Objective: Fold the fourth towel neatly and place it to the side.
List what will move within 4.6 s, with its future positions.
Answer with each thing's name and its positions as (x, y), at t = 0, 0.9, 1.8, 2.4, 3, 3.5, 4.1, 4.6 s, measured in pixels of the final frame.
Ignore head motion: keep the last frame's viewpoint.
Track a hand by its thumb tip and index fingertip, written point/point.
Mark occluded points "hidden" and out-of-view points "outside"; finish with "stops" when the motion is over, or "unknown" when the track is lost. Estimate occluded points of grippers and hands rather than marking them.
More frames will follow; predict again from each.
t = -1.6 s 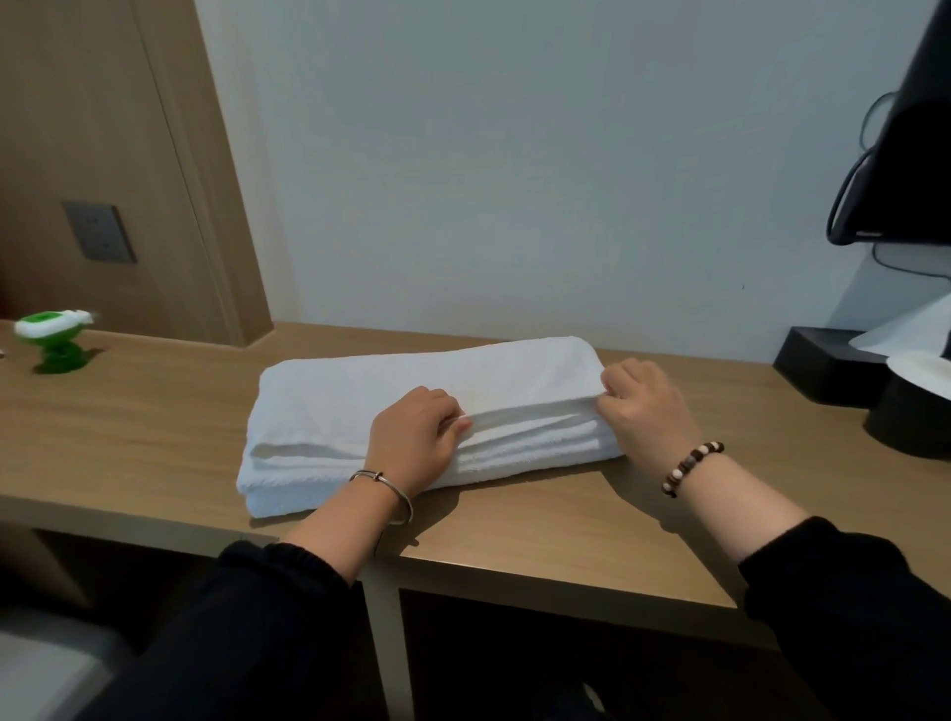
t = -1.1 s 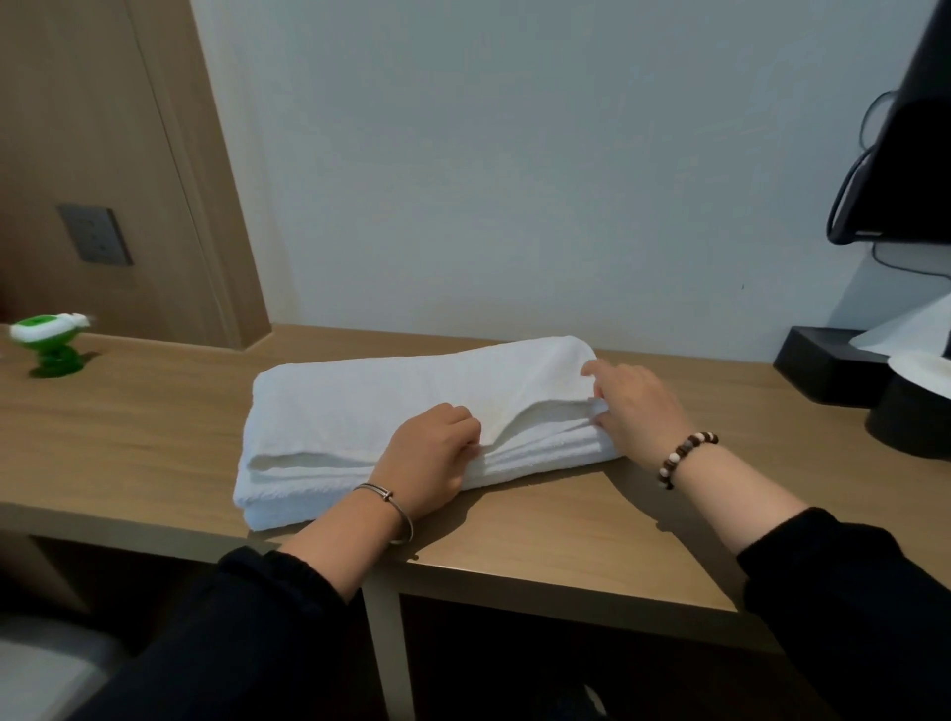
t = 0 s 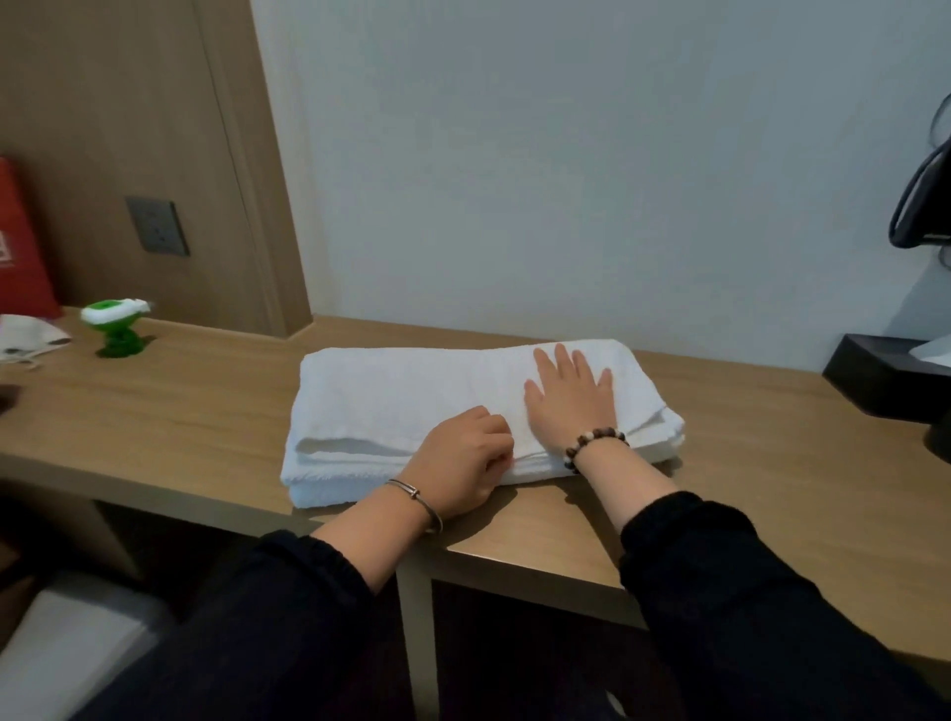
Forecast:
folded white terry towel: (478, 413) (498, 411) (496, 412) (495, 411) (487, 414) (481, 413) (487, 411) (489, 402)
left hand: (508, 453)/(500, 458) (329, 432)/(340, 416) (352, 455)/(338, 462) (442, 434)/(432, 426) (435, 459)/(437, 459) (439, 441)/(418, 471) (429, 410)/(415, 364) (393, 388)/(385, 352)
right hand: (532, 381)/(538, 351) (533, 380)/(540, 349) (534, 379)/(544, 348) (533, 379)/(544, 348) (534, 379)/(546, 347) (601, 412)/(605, 379) (473, 364)/(479, 338) (487, 395)/(493, 360)

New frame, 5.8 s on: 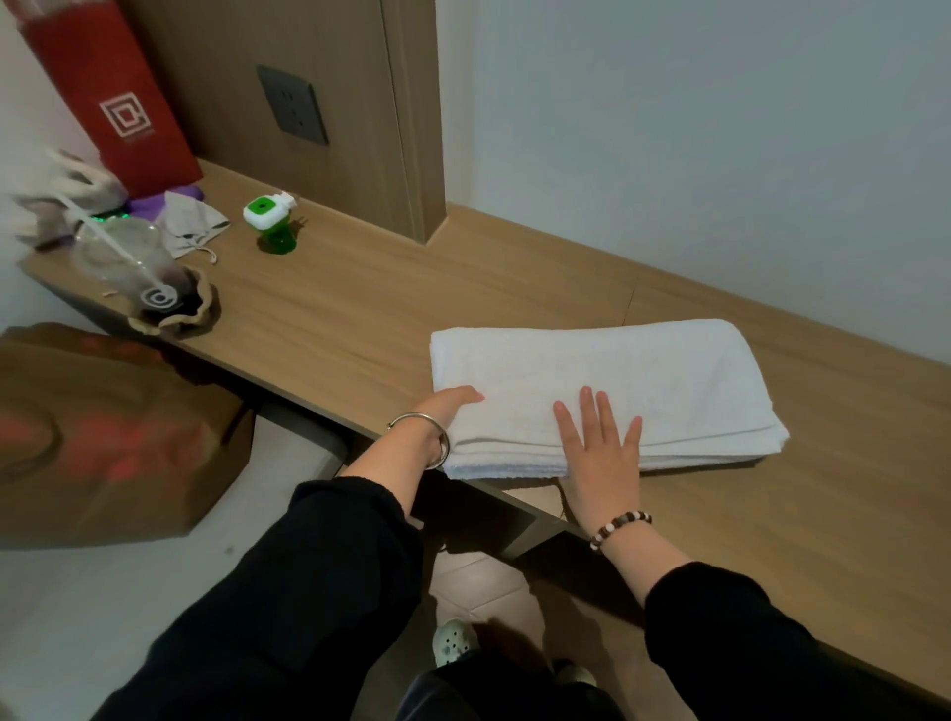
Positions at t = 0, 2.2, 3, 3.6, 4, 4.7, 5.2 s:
folded white terry towel: (606, 397) outside outside outside outside outside outside
left hand: (486, 400)/(480, 405) outside outside outside outside outside outside
right hand: (562, 468)/(567, 397) outside outside outside outside outside outside

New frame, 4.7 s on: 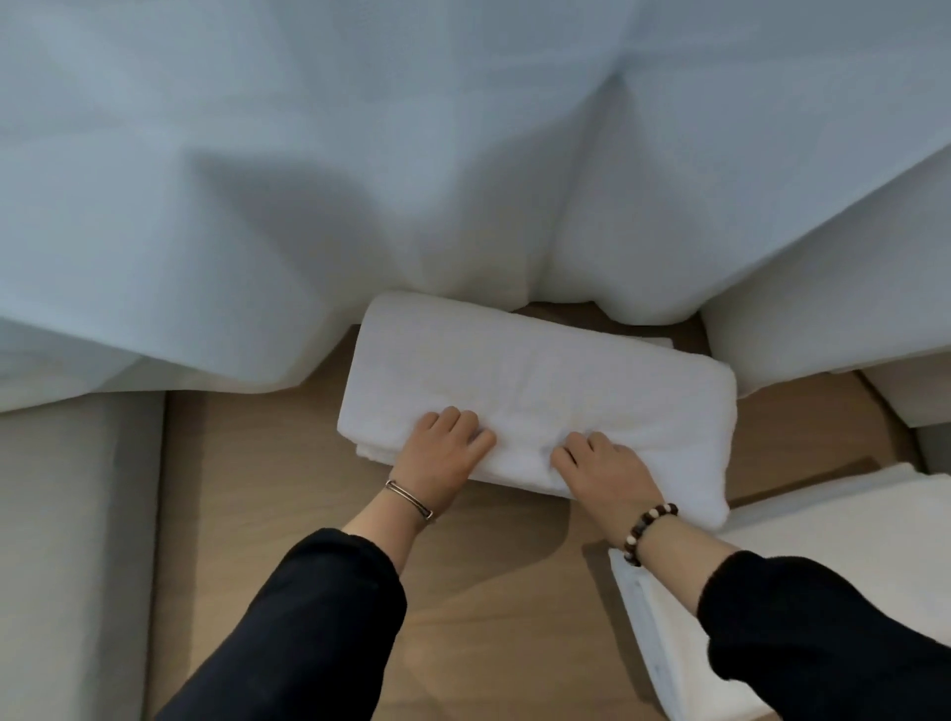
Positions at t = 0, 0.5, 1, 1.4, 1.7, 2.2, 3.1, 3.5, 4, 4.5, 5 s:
folded white terry towel: (538, 401) (553, 404) (559, 422) (559, 423) (561, 426) (566, 410) (565, 412) (564, 420) stops
folded smooth white towel: (810, 572) (810, 572) (810, 572) (810, 572) (810, 572) (810, 572) (810, 572) (794, 588) (758, 600) (727, 581) (654, 470)
left hand: (454, 453)/(476, 436) (425, 400)/(345, 366) (366, 380)/(366, 397) (384, 380)/(387, 404) (373, 409)/(378, 420) (493, 397)/(467, 347) (563, 491)/(568, 450) (703, 582)/(667, 526) (683, 593)/(652, 559) (658, 600)/(630, 552) (526, 500)/(500, 458)
right hand: (599, 482)/(575, 463) (618, 473)/(590, 451) (623, 329)/(625, 334) (605, 310)/(629, 339) (585, 297)/(617, 313) (540, 367)/(542, 325) (641, 428)/(626, 410) (768, 548)/(754, 482) (766, 582)/(746, 526) (804, 602)/(801, 555) (715, 449)/(702, 401)

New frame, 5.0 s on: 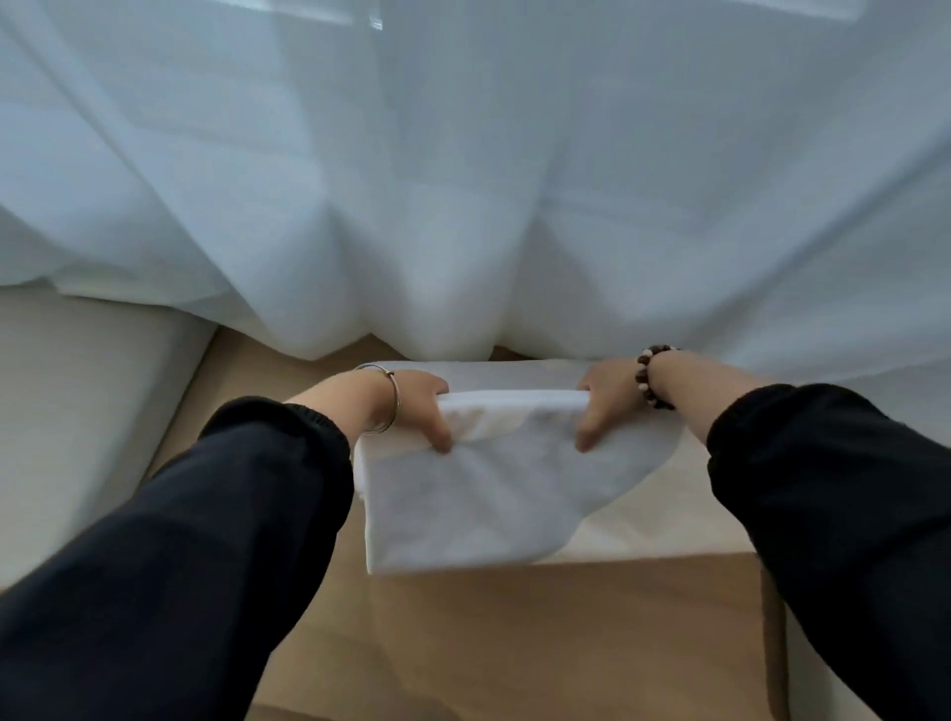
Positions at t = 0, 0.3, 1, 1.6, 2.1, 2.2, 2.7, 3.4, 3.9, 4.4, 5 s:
folded smooth white towel: (553, 483) (518, 437) (503, 436) (484, 428) (475, 418) (476, 420) (479, 408) (499, 414) stops
left hand: (446, 448)/(439, 419) (417, 387)/(380, 360) (384, 390)/(375, 392) (342, 386)/(372, 391) (359, 405)/(362, 394) (364, 410)/(366, 398) (332, 414)/(357, 409) (426, 409)/(431, 354) (465, 403)/(449, 358) (483, 426)/(488, 400) (437, 449)/(432, 471)
right hand: (574, 446)/(583, 423) (530, 397)/(539, 370) (438, 374)/(435, 377) (411, 368)/(410, 373) (372, 337)/(387, 359) (371, 342)/(389, 362) (380, 334)/(393, 357) (488, 389)/(496, 353) (553, 403)/(552, 363) (638, 425)/(681, 422) (566, 456)/(570, 478)

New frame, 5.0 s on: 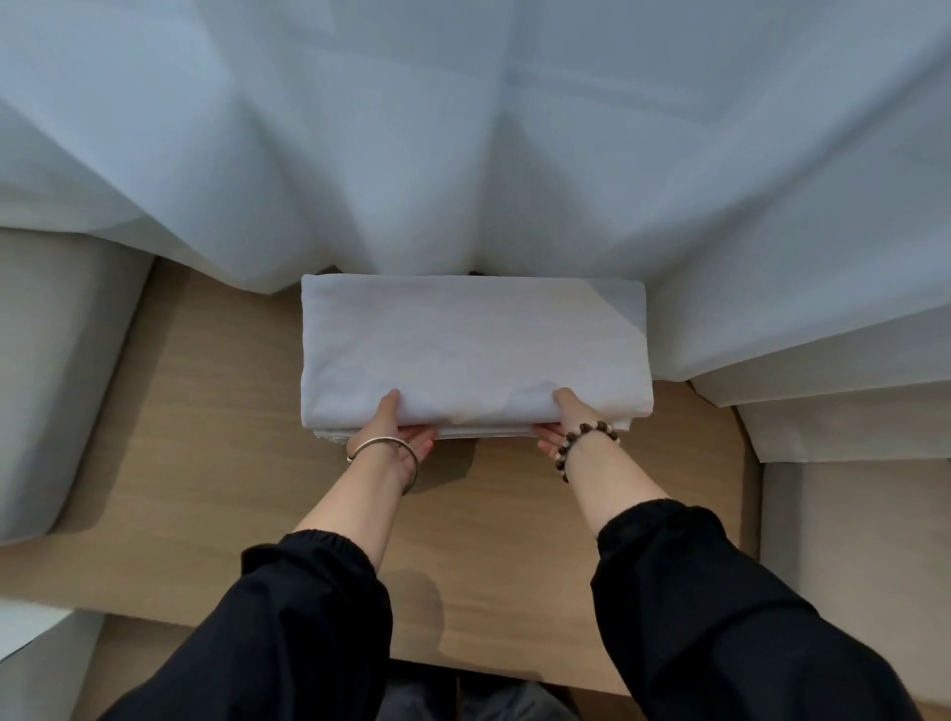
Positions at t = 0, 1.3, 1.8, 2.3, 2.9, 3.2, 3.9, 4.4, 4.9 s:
left hand: (404, 390)/(402, 411) (341, 441)/(346, 436) (329, 408)/(331, 433) (406, 267)/(394, 299) (401, 275)/(396, 281) (405, 272)/(375, 291) (401, 279)/(371, 304) (381, 285)/(353, 297) (407, 316)/(408, 283)
right hand: (547, 392)/(551, 414) (563, 413)/(562, 423) (545, 404)/(564, 446) (486, 272)/(511, 299) (490, 307)/(502, 305) (497, 299)/(503, 289) (486, 298)/(498, 303) (465, 291)/(488, 295) (453, 271)/(479, 286)

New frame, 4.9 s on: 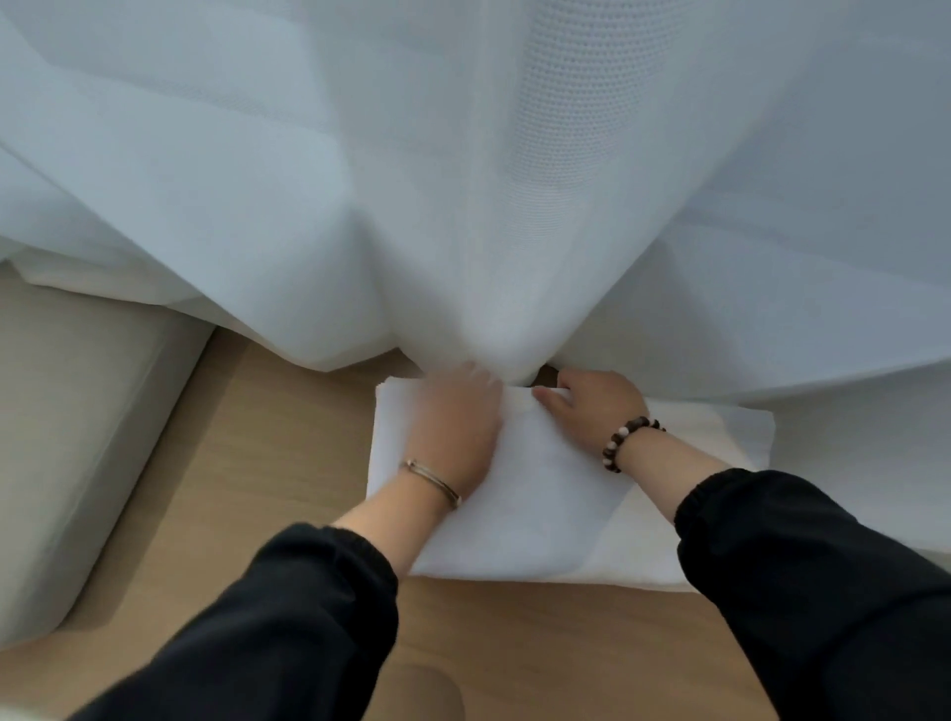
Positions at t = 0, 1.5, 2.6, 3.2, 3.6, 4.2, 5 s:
folded smooth white towel: (565, 486) (556, 485) (561, 490) (565, 483) (573, 490) (574, 475) (526, 489)
left hand: (485, 431)/(488, 393) (580, 498)/(584, 437) (587, 500)/(592, 435) (590, 472)/(594, 414) (504, 453)/(508, 396) (406, 452)/(368, 401) (376, 540)/(399, 544)
right hand: (539, 383)/(566, 402) (716, 395)/(730, 431) (655, 491)/(673, 437) (696, 429)/(722, 390) (610, 448)/(628, 399) (466, 449)/(471, 393) (390, 374)/(422, 390)

